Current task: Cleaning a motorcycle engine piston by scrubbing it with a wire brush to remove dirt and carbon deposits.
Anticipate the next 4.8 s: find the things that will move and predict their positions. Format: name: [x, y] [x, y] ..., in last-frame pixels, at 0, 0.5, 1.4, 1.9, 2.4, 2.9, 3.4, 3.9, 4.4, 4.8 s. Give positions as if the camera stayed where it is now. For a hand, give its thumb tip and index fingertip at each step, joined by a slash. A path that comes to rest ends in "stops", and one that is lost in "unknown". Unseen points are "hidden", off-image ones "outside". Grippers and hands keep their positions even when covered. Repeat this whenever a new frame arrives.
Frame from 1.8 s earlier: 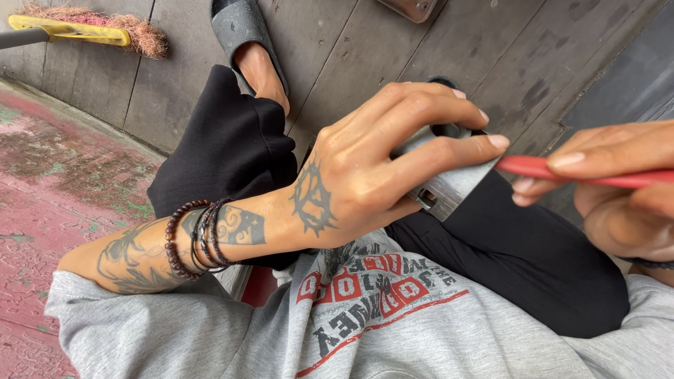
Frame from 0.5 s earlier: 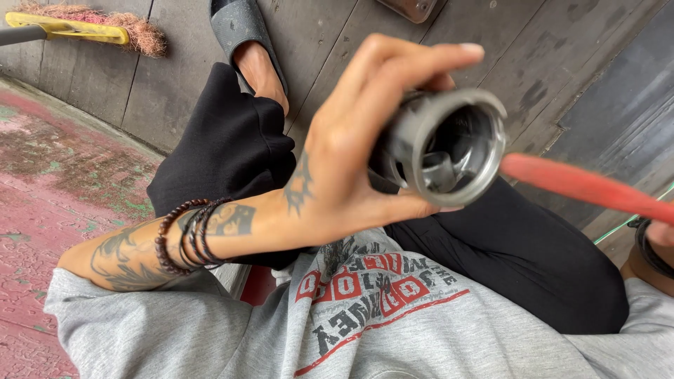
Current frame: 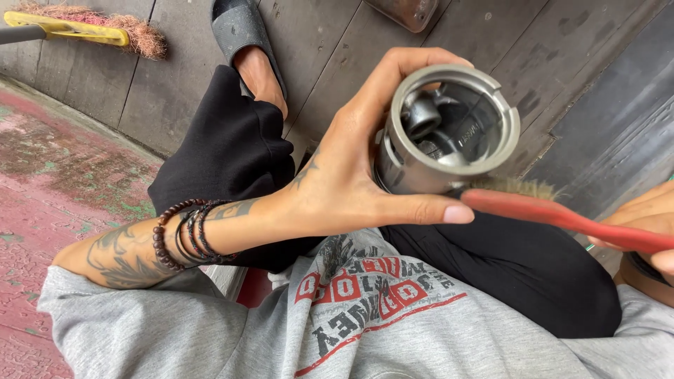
silver metal piston: [444, 128] [450, 138] [434, 146] [424, 167] [412, 177] [414, 176] [414, 171] [416, 173] [415, 170] [411, 176]
red-handled wire brush: hidden [570, 223] [523, 163] [532, 138] [493, 166] [509, 156] [512, 140] [490, 193] [510, 156] [492, 189]
left hand: [465, 215]/[452, 67] [465, 222]/[464, 82] [445, 221]/[460, 116] [436, 143]/[454, 126] [417, 109]/[434, 152] [419, 105]/[437, 151] [418, 94]/[451, 151] [418, 100]/[438, 134] [418, 94]/[450, 151] [414, 112]/[441, 155]

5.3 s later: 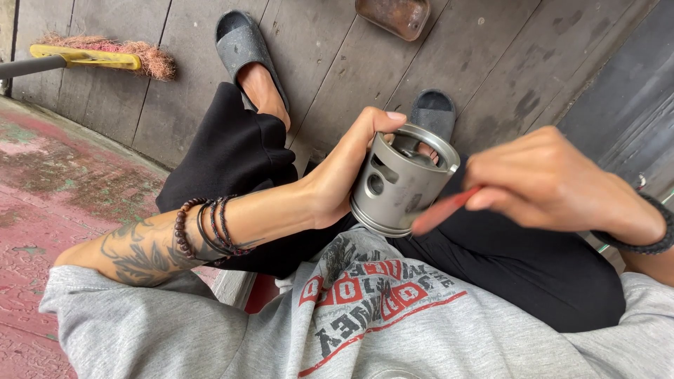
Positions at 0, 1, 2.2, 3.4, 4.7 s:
silver metal piston: [403, 180] [399, 183] [400, 194] [402, 173] [409, 161]
red-handled wire brush: [474, 194] [463, 211] [492, 189] [493, 154] [509, 142]
left hand: [390, 114]/[429, 156] [389, 105]/[427, 156] [396, 107]/[437, 163] [385, 99]/[443, 147] [388, 94]/[436, 143]
right hand: [466, 201]/[490, 194] [455, 219]/[476, 205] [457, 210]/[474, 182] [467, 168]/[497, 159] [478, 145]/[522, 149]

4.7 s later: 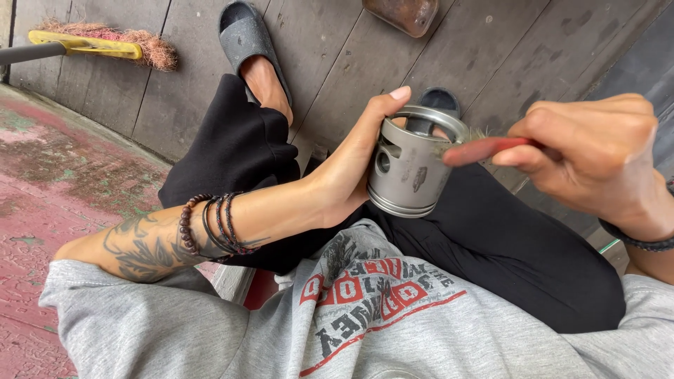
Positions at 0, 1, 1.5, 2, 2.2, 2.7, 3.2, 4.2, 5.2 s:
silver metal piston: [415, 161] [417, 152] [415, 146] [417, 160] [416, 151] [412, 156] [415, 160] [412, 163] [418, 163]
red-handled wire brush: [516, 144] [494, 151] [479, 169] [490, 171] [494, 159] [511, 134] [485, 179] [482, 186] [487, 181]
left hand: [397, 93]/[442, 143] [405, 98]/[442, 123] [401, 98]/[432, 115] [406, 102]/[442, 132] [402, 92]/[443, 120] [396, 89]/[433, 125] [403, 92]/[441, 133] [397, 93]/[424, 138] [407, 103]/[440, 129]
right hand: [485, 147]/[528, 152] [472, 149]/[509, 155] [460, 168]/[494, 172] [468, 175]/[507, 178] [472, 167]/[509, 176] [485, 144]/[521, 162] [468, 191]/[515, 196] [467, 196]/[509, 191] [476, 190]/[512, 187]

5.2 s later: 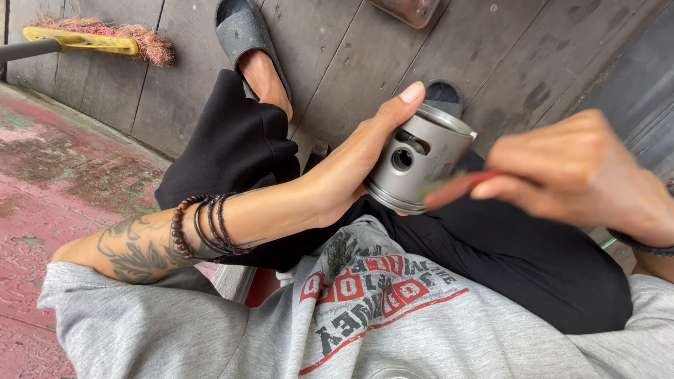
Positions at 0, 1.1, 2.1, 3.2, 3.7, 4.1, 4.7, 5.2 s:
red-handled wire brush: [491, 176] [479, 184] [505, 161] [482, 198] [484, 176] [482, 186] [496, 172] [473, 198]
left hand: [408, 95]/[442, 122] [409, 94]/[444, 120] [411, 95]/[447, 133] [417, 104]/[450, 127] [411, 93]/[449, 138] [409, 94]/[448, 138] [412, 97]/[448, 141] [413, 104]/[446, 132]
right hand: [479, 185]/[516, 181] [468, 186]/[507, 187] [496, 169]/[523, 182] [469, 213]/[507, 202] [473, 187]/[488, 177] [474, 196]/[489, 188] [481, 189]/[464, 193] [469, 213]/[475, 205]

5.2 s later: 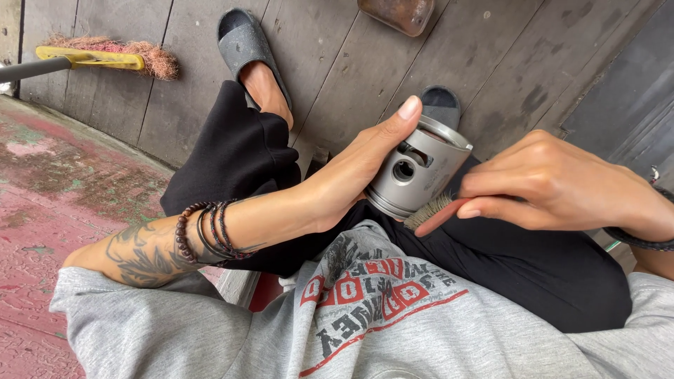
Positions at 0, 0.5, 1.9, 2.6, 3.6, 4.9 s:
silver metal piston: [417, 168] [417, 160] [422, 222] [381, 211] [379, 196] [378, 240]
red-handled wire brush: [472, 199] [488, 180] [542, 190] [473, 190] [472, 197] [478, 204]
left hand: [407, 108]/[444, 134] [400, 98]/[443, 128] [390, 239]/[418, 172] [384, 270]/[388, 163] [374, 252]/[381, 192] [349, 260]/[409, 168]
right hand: [468, 214]/[474, 206] [479, 196]/[493, 194] [460, 231]/[507, 206] [408, 266]/[473, 204] [397, 307]/[443, 234] [408, 311]/[453, 249]

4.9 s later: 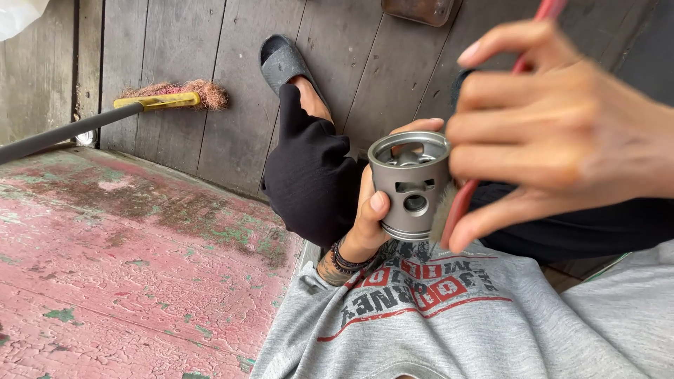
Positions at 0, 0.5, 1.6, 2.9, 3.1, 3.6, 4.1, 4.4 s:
silver metal piston: [411, 185] [413, 185] [406, 181] [413, 183] [412, 176] [400, 169] [408, 159] [410, 156]
red-handled wire brush: [491, 126] [508, 118] [482, 109] [486, 158] [480, 141] [473, 149] [465, 144] [477, 129]
left hand: [386, 198]/[430, 121] [388, 197]/[434, 120] [368, 170]/[428, 112] [381, 174]/[425, 115] [386, 182]/[416, 111] [407, 214]/[403, 107] [414, 193]/[415, 123] [365, 165]/[388, 127]
right hand: [445, 235]/[476, 171] [443, 191]/[495, 134] [479, 121]/[482, 96] [494, 171]/[487, 155] [487, 153]/[481, 139] [479, 161]/[473, 148] [476, 153]/[473, 140] [484, 142]/[476, 128]

